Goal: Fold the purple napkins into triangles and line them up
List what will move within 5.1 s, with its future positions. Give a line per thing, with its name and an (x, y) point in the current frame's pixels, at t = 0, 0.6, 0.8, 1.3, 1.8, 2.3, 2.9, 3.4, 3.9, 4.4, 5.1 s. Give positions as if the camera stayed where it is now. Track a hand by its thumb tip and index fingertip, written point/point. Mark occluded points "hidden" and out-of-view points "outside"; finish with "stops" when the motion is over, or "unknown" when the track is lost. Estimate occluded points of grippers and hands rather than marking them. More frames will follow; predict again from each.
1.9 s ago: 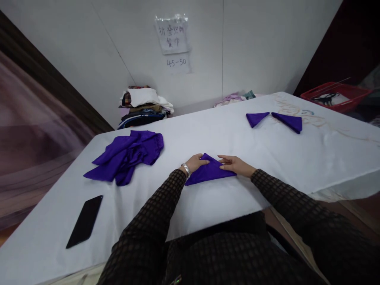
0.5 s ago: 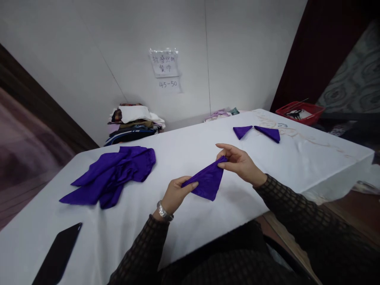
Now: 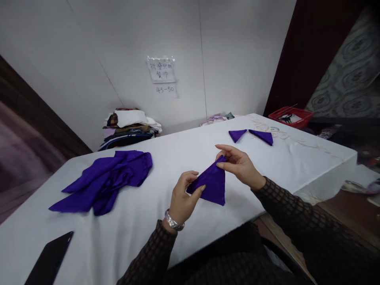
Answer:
purple napkin: (213, 183) (213, 188) (216, 191) (211, 193) (213, 193) (214, 194) (211, 199) (195, 184) (199, 182) (195, 180) (199, 182)
left hand: (203, 187)/(199, 179) (204, 187)/(199, 180) (211, 184)/(209, 175) (208, 177)/(206, 176) (211, 180)/(210, 177) (212, 181)/(212, 177) (209, 176)/(208, 176) (187, 169)/(184, 173) (186, 175)/(178, 169) (185, 176)/(186, 173) (185, 175)/(187, 174)
right hand: (219, 166)/(216, 148) (219, 167)/(215, 152) (213, 172)/(208, 157) (210, 176)/(210, 167) (211, 173)/(210, 173) (212, 172)/(211, 172) (206, 166)/(201, 168) (209, 185)/(205, 178) (213, 176)/(212, 170) (193, 194)/(190, 179) (218, 175)/(216, 172)

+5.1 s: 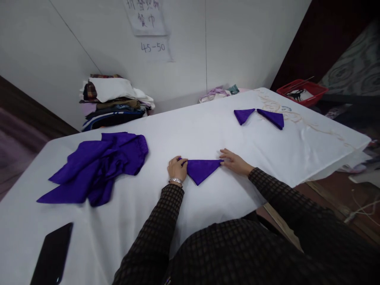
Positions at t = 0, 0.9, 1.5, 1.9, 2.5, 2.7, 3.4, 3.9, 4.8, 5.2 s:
left hand: (186, 162)/(187, 160) (185, 162)/(187, 160) (186, 163)/(188, 161) (182, 161)/(182, 159) (182, 159)/(183, 155) (183, 159)/(184, 159) (184, 160)/(182, 165) (185, 158)/(184, 163) (182, 161)/(182, 163) (181, 163)/(181, 165)
right hand: (222, 163)/(219, 159) (220, 164)/(222, 166) (198, 176)/(194, 163) (195, 180)/(194, 166) stops

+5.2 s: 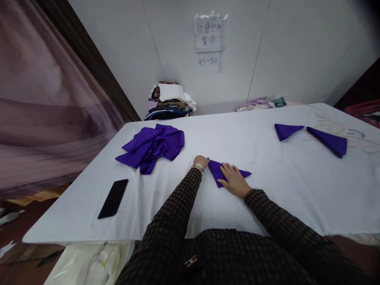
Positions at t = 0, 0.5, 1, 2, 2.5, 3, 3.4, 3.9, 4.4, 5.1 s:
purple napkin: (220, 171) (220, 171) (220, 171) (229, 178) (230, 177) (230, 177) (230, 177) (231, 178) (231, 176) (228, 179)
left hand: (209, 161)/(208, 163) (208, 160)/(206, 161) (208, 159)/(208, 158) (230, 180)/(225, 165) (230, 180)/(226, 166) (230, 180)/(226, 165) (230, 181)/(226, 166) (229, 180)/(226, 166) (230, 180)/(226, 166) (219, 172)/(217, 173)
right hand: (218, 180)/(219, 167) (218, 179)/(219, 167) (217, 179)/(219, 166) (236, 183)/(232, 168) (251, 169)/(247, 165) (245, 172)/(245, 171) (245, 169)/(247, 173) (241, 168)/(239, 162) (243, 176)/(243, 165) (244, 180)/(241, 174)

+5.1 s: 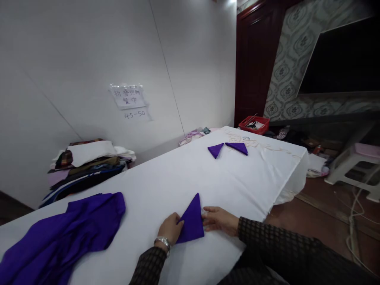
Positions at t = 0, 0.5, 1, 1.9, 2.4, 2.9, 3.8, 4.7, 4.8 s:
purple napkin: (192, 222) (187, 233) (189, 217) (231, 178) (228, 149) (227, 152) hidden (229, 154) (229, 154)
left hand: (181, 221)/(180, 222) (181, 230)/(176, 235) (188, 215)/(190, 210) (215, 194)/(211, 188) (208, 205)/(212, 199) (206, 206)/(211, 200) (208, 204)/(210, 199) (205, 206)/(211, 201) (205, 207)/(211, 202)
right hand: (203, 215)/(201, 208) (197, 226)/(192, 205) (207, 199)/(200, 201) (231, 179)/(230, 175) (229, 146)/(228, 145) (228, 146)/(227, 147) unknown

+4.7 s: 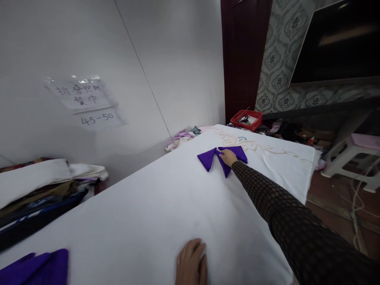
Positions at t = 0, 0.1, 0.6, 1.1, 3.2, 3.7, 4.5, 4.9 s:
purple napkin: (39, 269) (39, 269) (39, 269) (39, 269) (123, 205) (183, 228) (181, 225) (181, 229)
left hand: (199, 257)/(206, 246) (199, 257)/(207, 246) (199, 259)/(206, 248) (203, 263)/(207, 249) outside outside outside outside
right hand: (220, 155)/(220, 153) (218, 155)/(218, 152) (215, 161)/(214, 156) (193, 283)/(176, 255) unknown

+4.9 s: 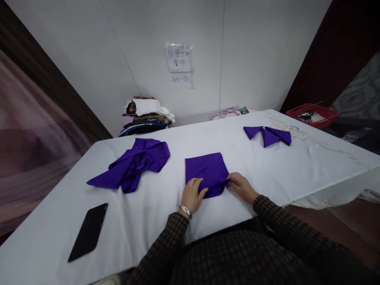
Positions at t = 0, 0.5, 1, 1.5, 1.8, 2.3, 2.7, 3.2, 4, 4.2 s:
purple napkin: (207, 173) (210, 169) (199, 173) (199, 174) (202, 174) (263, 133) (226, 144) (206, 170) (216, 172) (215, 170)
left hand: (204, 187)/(203, 180) (199, 170)/(201, 170) unknown
right hand: (232, 182)/(227, 180) (234, 181)/(228, 177) (237, 186)/(233, 188) (224, 181)/(218, 176) (232, 170)/(229, 171) (311, 89)/(307, 86) (209, 94)/(204, 93) (206, 175)/(199, 171) (235, 146)/(234, 142) (238, 154)/(235, 150)

